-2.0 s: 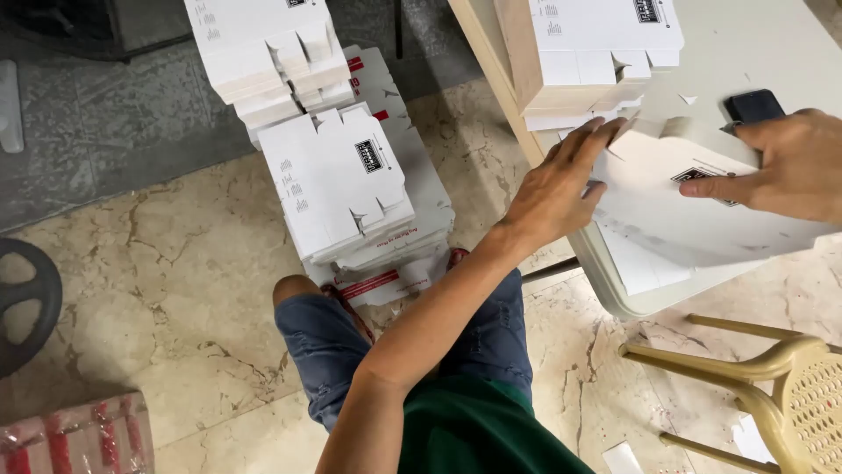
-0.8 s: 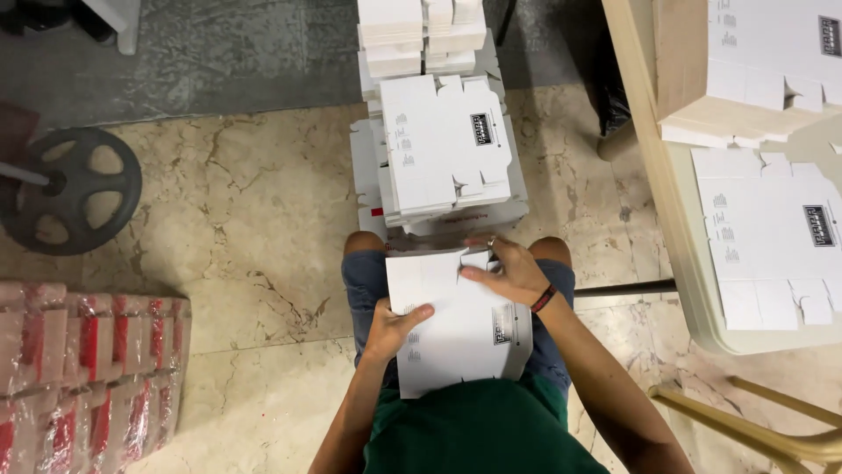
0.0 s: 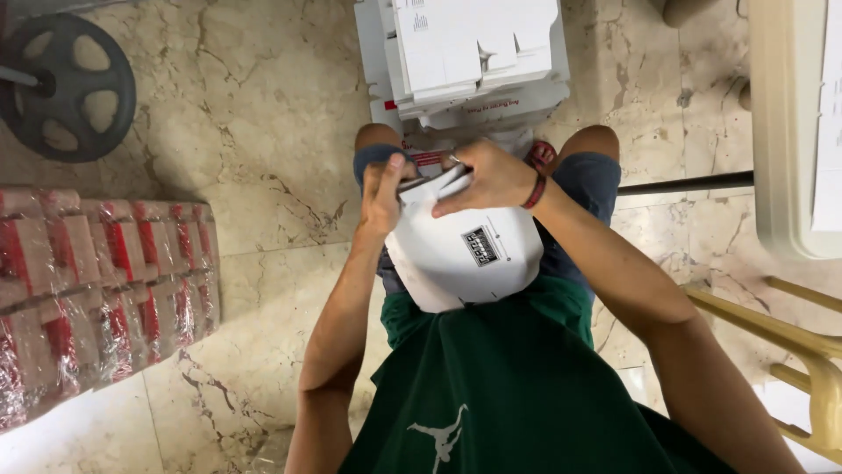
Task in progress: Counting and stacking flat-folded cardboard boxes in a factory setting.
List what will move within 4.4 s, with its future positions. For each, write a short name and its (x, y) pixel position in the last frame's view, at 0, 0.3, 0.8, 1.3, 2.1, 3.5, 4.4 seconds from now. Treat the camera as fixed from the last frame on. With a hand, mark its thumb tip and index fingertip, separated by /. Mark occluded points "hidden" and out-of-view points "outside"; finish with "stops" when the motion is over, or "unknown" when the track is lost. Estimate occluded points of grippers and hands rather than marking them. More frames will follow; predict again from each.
thick bundle of flat white cardboard boxes: (460, 244) (457, 248) (454, 251) (446, 269) (446, 282) (439, 257) (422, 252)
left hand: (397, 159)/(414, 198) (373, 156)/(383, 179) (354, 172)/(376, 217) (322, 194)/(358, 241) (316, 212)/(360, 254) (323, 203)/(356, 244) (307, 203)/(342, 240)
right hand: (434, 222)/(456, 191) (414, 233)/(439, 194) (440, 247)/(441, 194) (501, 285)/(475, 265) (502, 289)/(470, 268) (499, 287)/(471, 244) (478, 267)/(452, 233)

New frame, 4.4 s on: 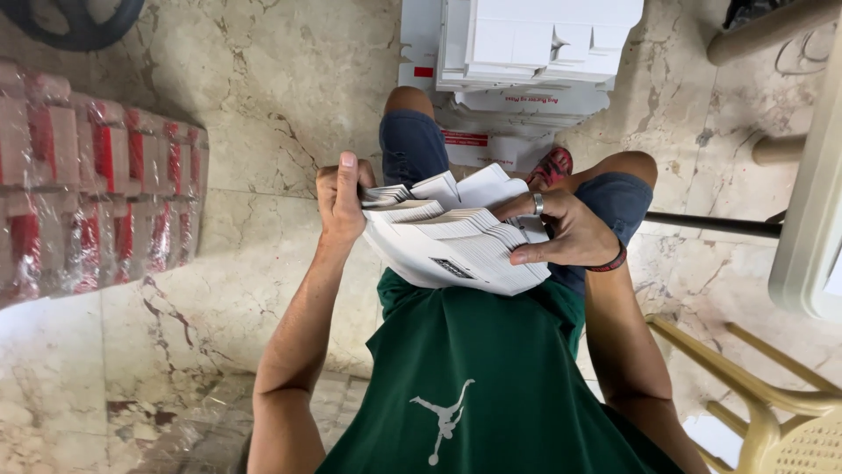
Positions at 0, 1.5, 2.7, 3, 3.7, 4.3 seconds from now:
left hand: (345, 155)/(369, 202) (318, 180)/(346, 224) (325, 172)/(355, 217) (326, 173)/(356, 218) (338, 144)/(362, 192) (340, 141)/(362, 189)
right hand: (509, 260)/(491, 220) (503, 276)/(478, 232) (499, 274)/(476, 225) (497, 265)/(474, 223) (505, 247)/(488, 204) (507, 237)/(489, 195)

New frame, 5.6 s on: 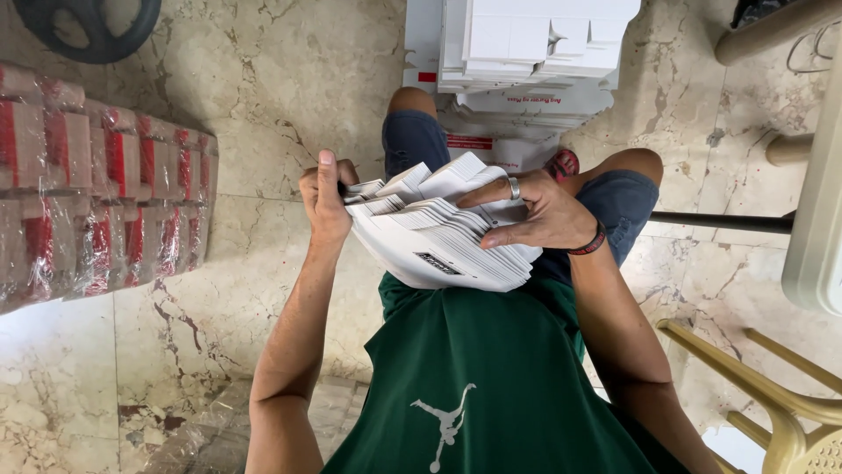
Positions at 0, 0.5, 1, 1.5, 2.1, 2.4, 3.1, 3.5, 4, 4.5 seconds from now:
right hand: (479, 246)/(461, 206) (480, 249)/(464, 210) (491, 215)/(462, 198) (478, 255)/(461, 199) (478, 227)/(457, 206) (474, 259)/(463, 210) (477, 252)/(465, 211) (486, 217)/(472, 203) (472, 259)/(457, 202) (468, 252)/(459, 205)

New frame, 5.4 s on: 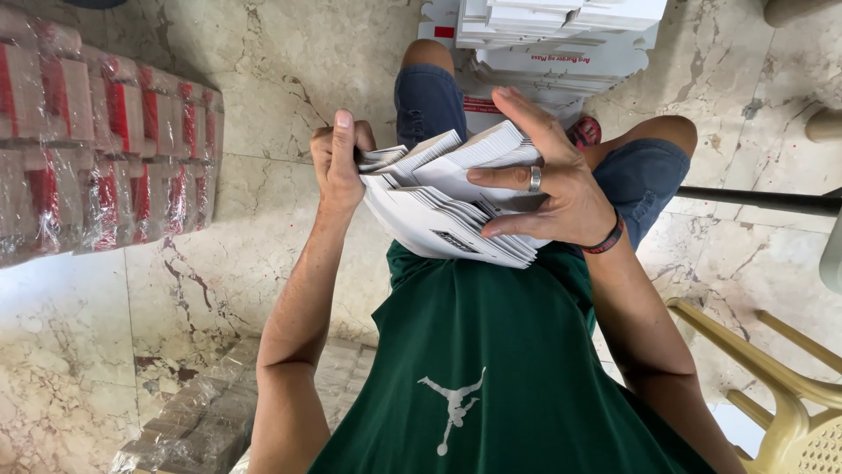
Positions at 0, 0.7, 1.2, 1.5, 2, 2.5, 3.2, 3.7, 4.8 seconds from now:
thick bundle of flat white cardboard boxes: (451, 198) (454, 200) (452, 198) (451, 200) (449, 203) (448, 197) (491, 190) (487, 187) (679, 91)
left hand: (342, 116)/(360, 169) (343, 117)/(365, 171) (347, 116)/(365, 169) (347, 118)/(365, 171) (345, 123)/(366, 177) (353, 119)/(390, 139) (487, 175)/(464, 110) (447, 183)/(449, 159) (611, 33)/outside
right hand: (480, 232)/(473, 174) (483, 212)/(476, 181) (475, 242)/(463, 177) (477, 239)/(466, 181) (476, 237)/(464, 192) (480, 252)/(491, 203) outside (678, 264)/(660, 272) (790, 284)/(797, 249)

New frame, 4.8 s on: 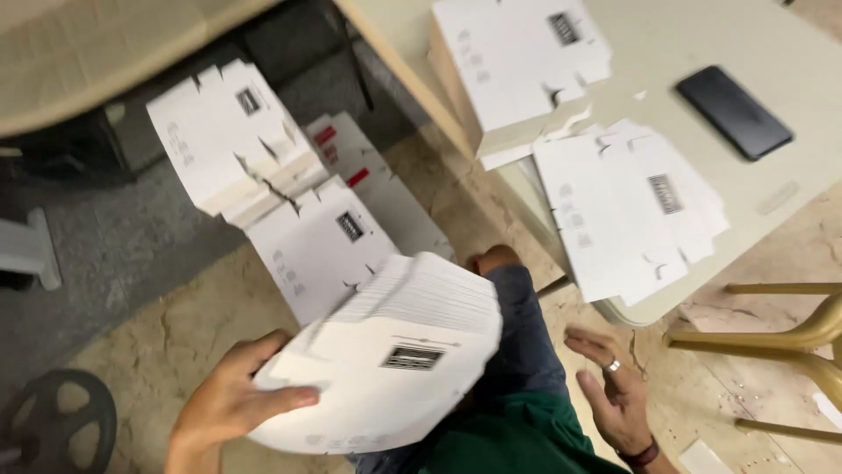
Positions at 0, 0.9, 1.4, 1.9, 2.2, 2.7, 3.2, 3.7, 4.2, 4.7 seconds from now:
thick bundle of flat white cardboard boxes: (384, 362) (437, 304) (388, 314) (653, 163) (649, 172) (684, 167) (652, 171) (662, 165) (514, 237) (321, 254)
left hand: (313, 389)/(305, 348) (352, 305)/(373, 309) (348, 328)/(320, 309) (498, 218)/(440, 166) (582, 183)/(560, 131) (578, 191)/(556, 131) (572, 191)/(555, 134) (569, 192)/(557, 132) (412, 322)/(382, 275) (283, 290)/(268, 277)
right hand: (580, 367)/(568, 337) (482, 305)/(495, 263) (442, 285)/(449, 259) (693, 185)/(714, 129) (672, 179)/(685, 102) (729, 199)/(834, 144) (677, 155)/(706, 88) (676, 154)/(701, 116) (607, 224)/(608, 222) (349, 213)/(378, 199)

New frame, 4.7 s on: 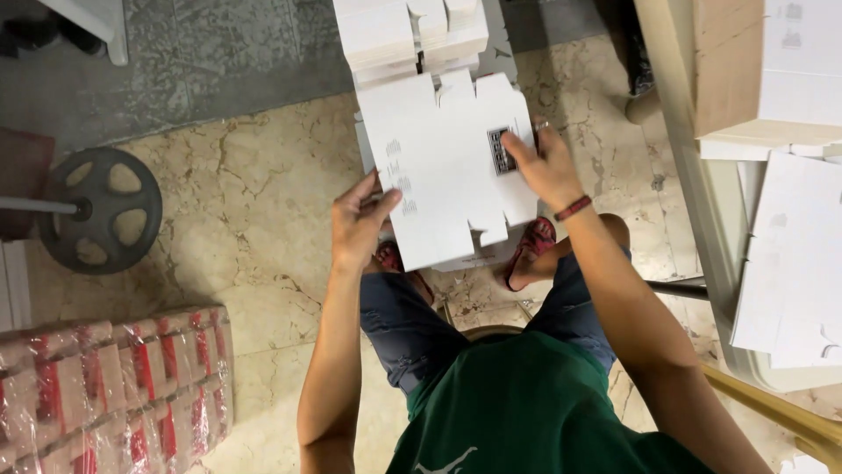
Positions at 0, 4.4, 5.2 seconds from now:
left hand: (399, 192)/(384, 170) (470, 332)/(476, 310) (591, 306)/(632, 288)
right hand: (499, 137)/(525, 129) (588, 333)/(573, 305) (682, 337)/(646, 324)

